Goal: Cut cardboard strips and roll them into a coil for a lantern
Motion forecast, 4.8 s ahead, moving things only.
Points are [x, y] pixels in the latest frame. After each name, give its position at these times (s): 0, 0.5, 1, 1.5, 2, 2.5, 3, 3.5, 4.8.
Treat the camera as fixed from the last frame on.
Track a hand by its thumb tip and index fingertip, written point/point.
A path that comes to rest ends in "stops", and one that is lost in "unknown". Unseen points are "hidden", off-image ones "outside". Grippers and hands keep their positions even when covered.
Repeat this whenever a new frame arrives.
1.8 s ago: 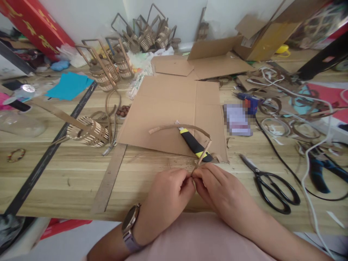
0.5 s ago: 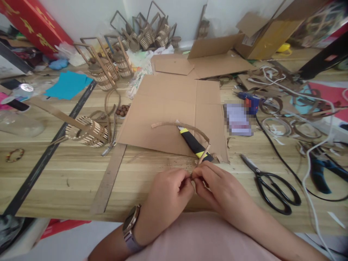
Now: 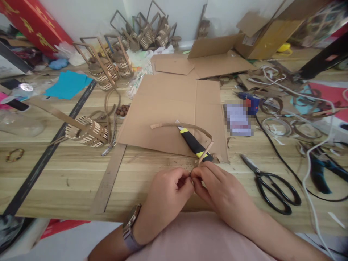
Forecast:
thin curled cardboard strip: [212, 141] [212, 138] [212, 144] [210, 141] [210, 144] [201, 143] [201, 138] [200, 142] [206, 138]
left hand: [187, 181]/[189, 191] [188, 179]/[191, 192] [187, 181]/[187, 192] [190, 181]/[191, 192] [190, 183]/[189, 194] [192, 189]/[194, 195] [193, 184]/[197, 193] [195, 181]/[193, 193] [191, 179]/[188, 195]
right hand: [196, 173]/[194, 184] [198, 173]/[195, 181] [198, 175]/[196, 185] [202, 174]/[197, 184] [200, 176]/[198, 187] [206, 179]/[207, 190] [205, 179]/[202, 180] [205, 175]/[206, 186] [203, 171]/[203, 182]

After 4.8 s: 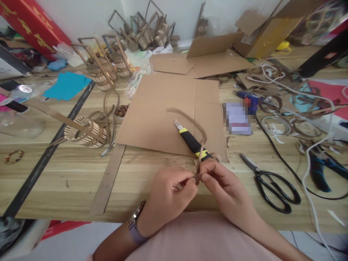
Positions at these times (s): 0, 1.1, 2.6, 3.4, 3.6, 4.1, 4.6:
thin curled cardboard strip: [205, 138] [200, 133] [196, 132] [202, 136] [200, 134] [202, 136] [211, 137]
left hand: [190, 179]/[187, 195] [194, 177]/[197, 188] [193, 169]/[198, 180] [192, 173]/[194, 185] [193, 174]/[199, 184] [192, 172]/[200, 180] [192, 173]/[203, 180]
right hand: [202, 171]/[202, 181] [201, 175]/[197, 180] [197, 175]/[191, 174] [200, 173]/[193, 176] [203, 171]/[198, 173] [206, 166]/[205, 173] [207, 161]/[205, 170]

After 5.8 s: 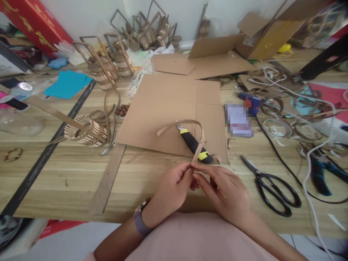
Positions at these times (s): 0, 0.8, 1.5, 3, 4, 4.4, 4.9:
thin curled cardboard strip: [203, 138] [203, 140] [202, 142] [199, 142] [199, 143] [197, 144] [196, 143]
left hand: [194, 167]/[202, 176] [194, 169]/[202, 181] [193, 170]/[199, 181] [193, 173]/[203, 183] [195, 171]/[202, 181] [192, 173]/[205, 181] [194, 171]/[199, 182]
right hand: [199, 172]/[192, 168] [201, 174]/[196, 172] [201, 176]/[195, 175] [204, 174]/[197, 173] [201, 178]/[197, 178] [205, 176]/[198, 175] [201, 177]/[196, 174]

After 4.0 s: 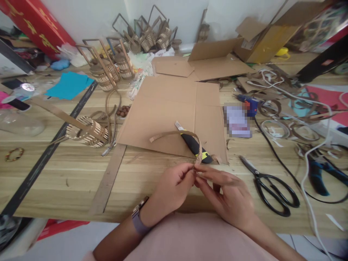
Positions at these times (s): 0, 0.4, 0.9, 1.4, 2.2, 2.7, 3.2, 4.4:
thin curled cardboard strip: [199, 144] [196, 144] [196, 143] [195, 143] [195, 144] [182, 157] [191, 147] [187, 178]
thin brown paper strip: hidden [231, 183] [225, 186] [232, 187] [228, 197] [222, 159] outside [184, 87]
left hand: [195, 171]/[202, 181] [192, 173]/[205, 181] [194, 171]/[199, 182] [196, 168]/[202, 178] [198, 169]/[204, 176] [193, 172]/[198, 180] [190, 169]/[189, 174] [131, 166]/[137, 174]
right hand: [201, 177]/[197, 177] [205, 175]/[198, 174] [201, 177]/[195, 173] [202, 175]/[196, 174] [204, 176]/[196, 175] [217, 156]/[214, 164] [325, 141]/[321, 146] [180, 86]/[185, 91]

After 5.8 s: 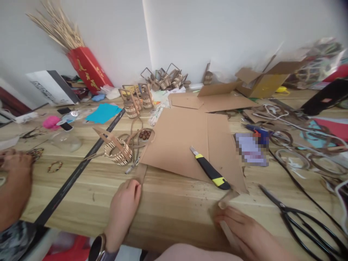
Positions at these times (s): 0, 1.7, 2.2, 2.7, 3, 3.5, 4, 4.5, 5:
thin curled cardboard strip: [224, 207] hidden outside hidden hidden hidden hidden hidden hidden
straight cardboard strip with white and green back: [138, 178] hidden hidden [181, 194] [221, 208] [215, 176] [221, 173] [221, 173] [197, 160]
large flat cardboard sheet: [191, 144] [191, 144] [191, 144] [191, 144] [191, 144] [192, 141] [198, 142] [206, 146] [206, 146]
black and yellow utility knife: [210, 170] [210, 170] [210, 170] [210, 170] [210, 170] [210, 170] [210, 170] [210, 170] [225, 165]

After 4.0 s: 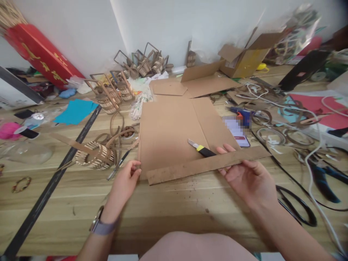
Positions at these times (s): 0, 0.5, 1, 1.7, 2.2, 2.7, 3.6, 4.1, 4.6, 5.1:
straight cardboard strip with white and green back: [207, 165] [204, 166] [179, 156] [196, 166] [195, 167] [193, 174] [199, 176] [194, 174] stops
large flat cardboard sheet: [182, 134] [187, 142] stops
black and yellow utility knife: [204, 151] [204, 151] [211, 153] [212, 136] stops
black scissors: [291, 202] [291, 202] [291, 202] [283, 201] [284, 196] [305, 209] stops
left hand: [137, 168]/[139, 165] [174, 187]/[175, 166] [156, 187]/[150, 178] [176, 177]/[170, 161] [160, 178]/[158, 165] [151, 181]/[153, 174] [169, 178]/[183, 176] [209, 174]/[220, 175] [212, 174]/[227, 177] [213, 174]/[227, 177]
right hand: [239, 155]/[225, 147] [219, 160]/[209, 150] [209, 156]/[204, 148] [261, 169]/[262, 167] [257, 164]/[254, 157] [245, 174]/[242, 164] [250, 175]/[238, 166] [253, 175]/[237, 165] stops

